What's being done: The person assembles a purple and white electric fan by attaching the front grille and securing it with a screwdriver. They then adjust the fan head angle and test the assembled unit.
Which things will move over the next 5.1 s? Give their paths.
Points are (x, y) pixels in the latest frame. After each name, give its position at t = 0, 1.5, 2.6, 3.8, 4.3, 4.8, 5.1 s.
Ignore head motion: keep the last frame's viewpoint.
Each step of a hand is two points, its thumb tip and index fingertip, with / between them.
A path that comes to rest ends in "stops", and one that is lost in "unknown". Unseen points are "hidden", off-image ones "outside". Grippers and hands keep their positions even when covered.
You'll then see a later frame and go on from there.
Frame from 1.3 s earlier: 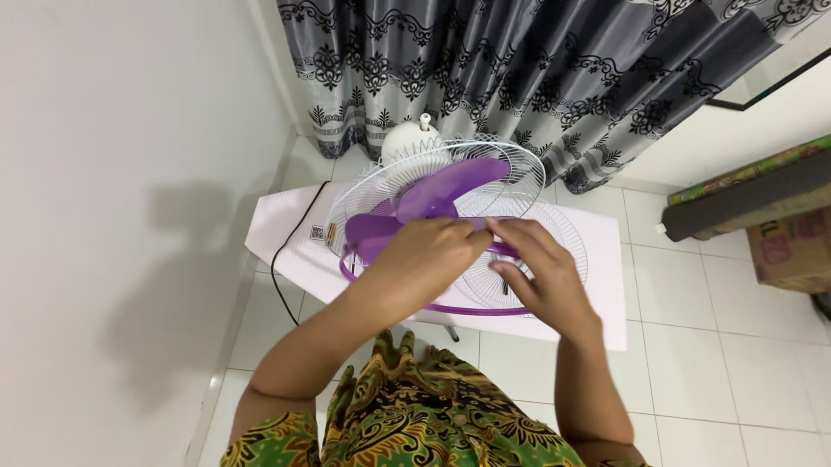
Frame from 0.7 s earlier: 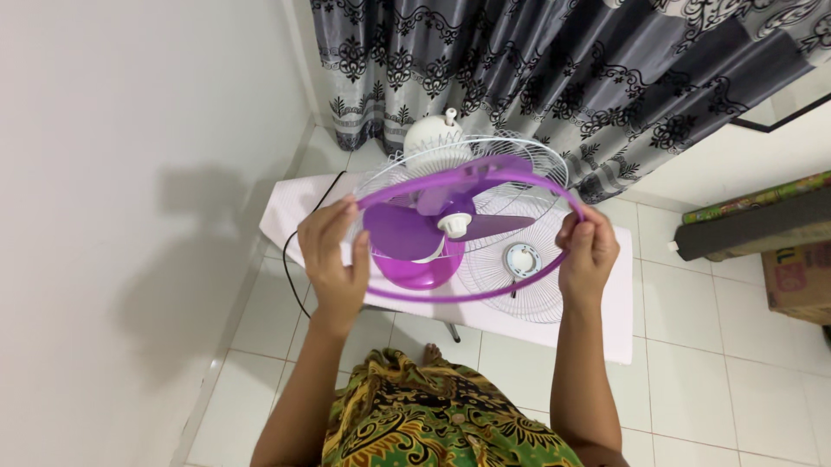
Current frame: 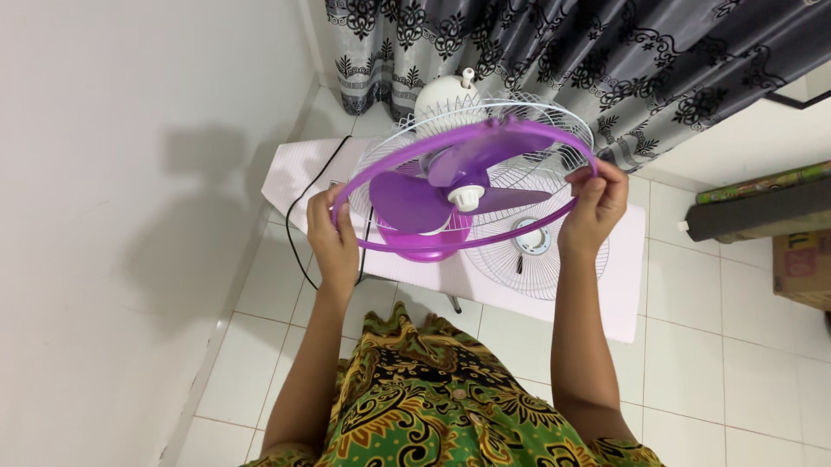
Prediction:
left hand: (343, 202)/(341, 187) (345, 193)/(340, 166) (345, 189)/(342, 163) (342, 190)/(343, 164) (344, 190)/(342, 164) (355, 198)/(318, 173) (415, 249)/(412, 238)
right hand: (597, 175)/(591, 164) (574, 177)/(583, 163) (573, 172)/(585, 154) (571, 166)/(577, 155) (572, 168)/(578, 152) (582, 168)/(582, 155) (582, 168)/(582, 157)

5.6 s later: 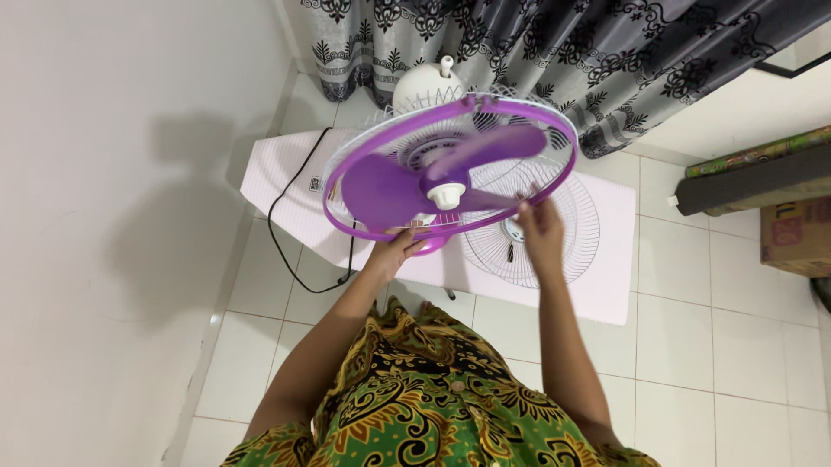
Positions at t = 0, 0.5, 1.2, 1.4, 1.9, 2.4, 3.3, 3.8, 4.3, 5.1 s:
purple plastic fan rim ring: (451, 170) (456, 186) (445, 167) (445, 168) (444, 169) (446, 174) (446, 178) (444, 182) stops
left hand: (414, 226)/(418, 220) (401, 228)/(403, 223) (399, 218)/(386, 207) (396, 218)/(385, 207) (347, 205)/(349, 202) (324, 173)/(315, 160) (343, 160)/(336, 141) (342, 163)/(333, 148) (341, 165)/(332, 152) (339, 160)/(332, 156)
right hand: (523, 200)/(529, 185) (501, 215)/(501, 206) (503, 214)/(501, 208) (512, 212)/(505, 208) (544, 202)/(529, 200) (575, 175)/(579, 158) (570, 162)/(571, 160) (558, 168)/(570, 171) (563, 163)/(570, 168) (553, 151)/(560, 143)

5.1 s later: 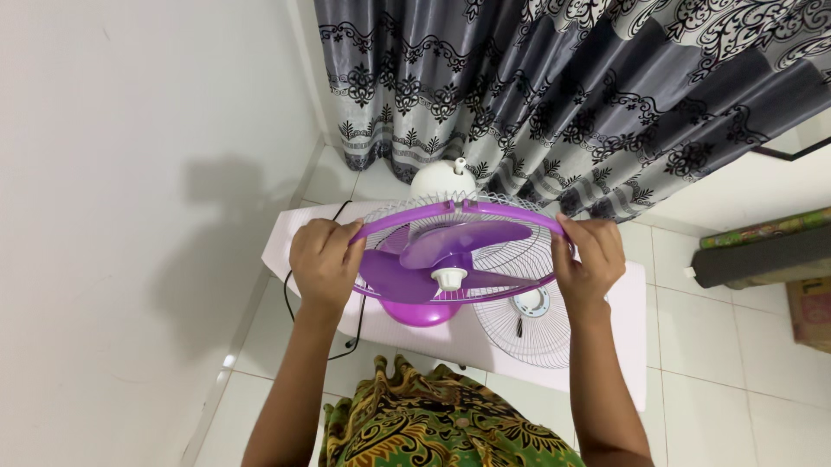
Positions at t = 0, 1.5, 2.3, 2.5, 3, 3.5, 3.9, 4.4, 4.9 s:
purple plastic fan rim ring: (457, 254) (456, 245) (454, 236) (451, 239) (446, 238) (450, 243) (454, 248) (456, 277) (421, 380)
left hand: (363, 229)/(357, 227) (362, 224)/(361, 218) (370, 222)/(367, 211) (363, 217)/(361, 209) (356, 212)/(354, 203) (376, 208)/(373, 198) (382, 211)/(385, 203) (397, 257)/(399, 253) (431, 397)/(452, 390)
right hand: (556, 226)/(562, 220) (486, 364)/(505, 315) (565, 226)/(563, 219) (565, 230)/(562, 225) (554, 240)/(560, 237) (543, 231)/(555, 227) (547, 223)/(551, 218) (551, 264)/(551, 261) (493, 287)/(486, 280)

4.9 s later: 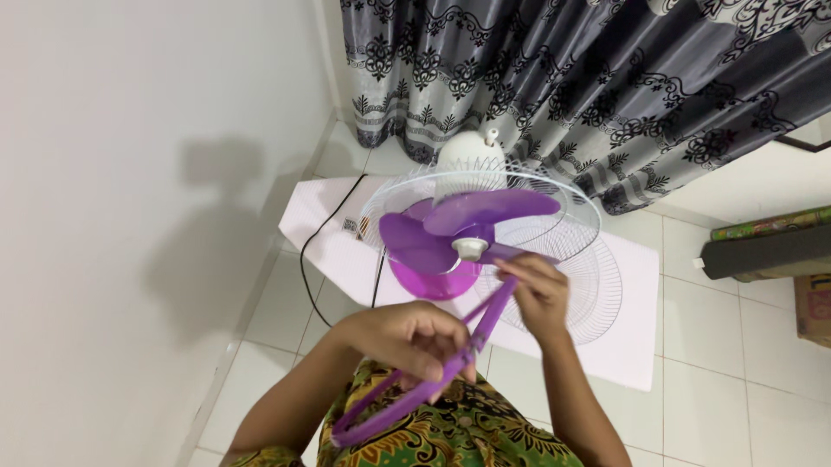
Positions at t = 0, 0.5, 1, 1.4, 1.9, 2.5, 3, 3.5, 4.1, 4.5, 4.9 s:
purple plastic fan rim ring: (428, 359) (369, 354) (396, 242) (490, 247) (487, 227) (475, 220) (482, 205) (482, 210) stops
left hand: (440, 376)/(461, 371) (398, 315)/(416, 306) (431, 213)/(430, 196) (380, 243)/(344, 227) (380, 242)/(383, 241) (376, 229)/(376, 230) (379, 229)/(373, 228) (378, 226)/(370, 223) (378, 229)/(369, 226) (374, 206)/(363, 211) (384, 187)/(377, 175)
right hand: (505, 271)/(498, 264) (420, 253)/(427, 206) (485, 252)/(487, 234) (604, 230)/(601, 215) (594, 242)/(616, 214) (560, 259)/(563, 255) (564, 253)/(564, 250) (565, 251)/(564, 249) (563, 250)/(563, 249) (575, 250)/(571, 249) (606, 228)/(609, 211)

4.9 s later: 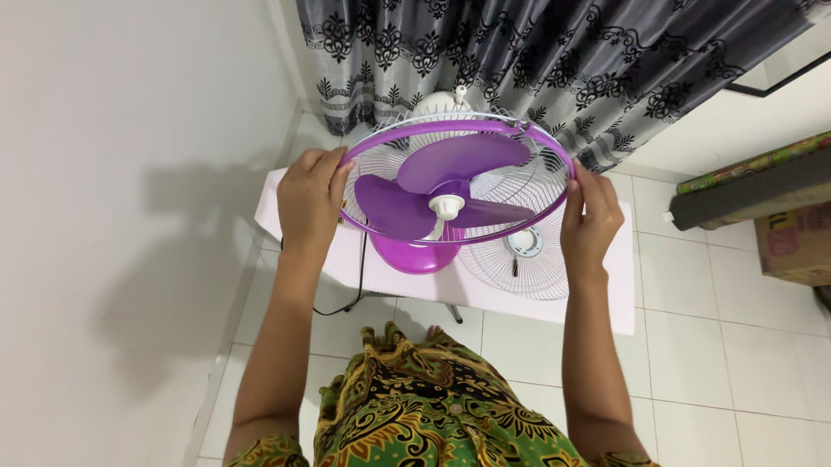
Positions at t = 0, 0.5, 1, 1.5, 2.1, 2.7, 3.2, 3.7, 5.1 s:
white wire front fan grille: (523, 241) (523, 241) (523, 241) (523, 241) (523, 241) (523, 241) (589, 263) (692, 331) (482, 233)
left hand: (352, 161)/(344, 149) (409, 135)/(409, 113) (412, 142)/(414, 125) (414, 149)/(418, 136) (398, 156)/(399, 132) (471, 303)/(487, 286) (533, 305)/(552, 260) (531, 322)/(540, 258) (369, 278)/(353, 219)
right hand: (575, 179)/(576, 162) (556, 145)/(556, 129) (546, 151)/(553, 147) (533, 155)/(549, 148) (504, 280)/(509, 268) (506, 296)/(492, 281) (568, 315)/(561, 303) (790, 428)/(767, 423) (581, 272)/(595, 230)

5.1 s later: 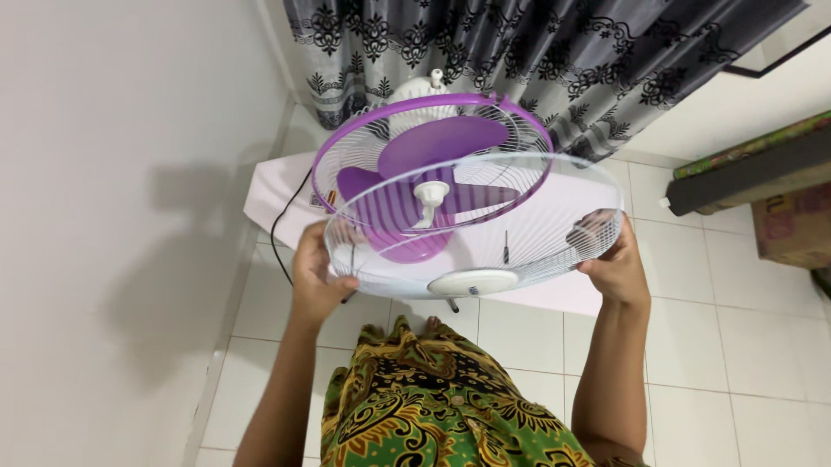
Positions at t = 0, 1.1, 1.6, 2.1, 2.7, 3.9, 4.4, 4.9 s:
white wire front fan grille: (474, 233) (474, 317) (480, 315) (477, 315) (459, 263) (479, 179) (467, 176) (462, 175)
left hand: (362, 282)/(344, 222) (310, 308)/(358, 276) (358, 271)/(366, 239) (345, 274)/(346, 234) (345, 269)/(344, 277) (357, 205)/(348, 168) (348, 200)/(340, 165) (346, 198)/(333, 161)
right hand: (578, 266)/(591, 222) (678, 302)/(602, 299) (685, 332)/(631, 326) (676, 294)/(631, 285) (651, 240)/(644, 196) (541, 218)/(588, 180) (529, 214)/(571, 180) (520, 211)/(560, 182)

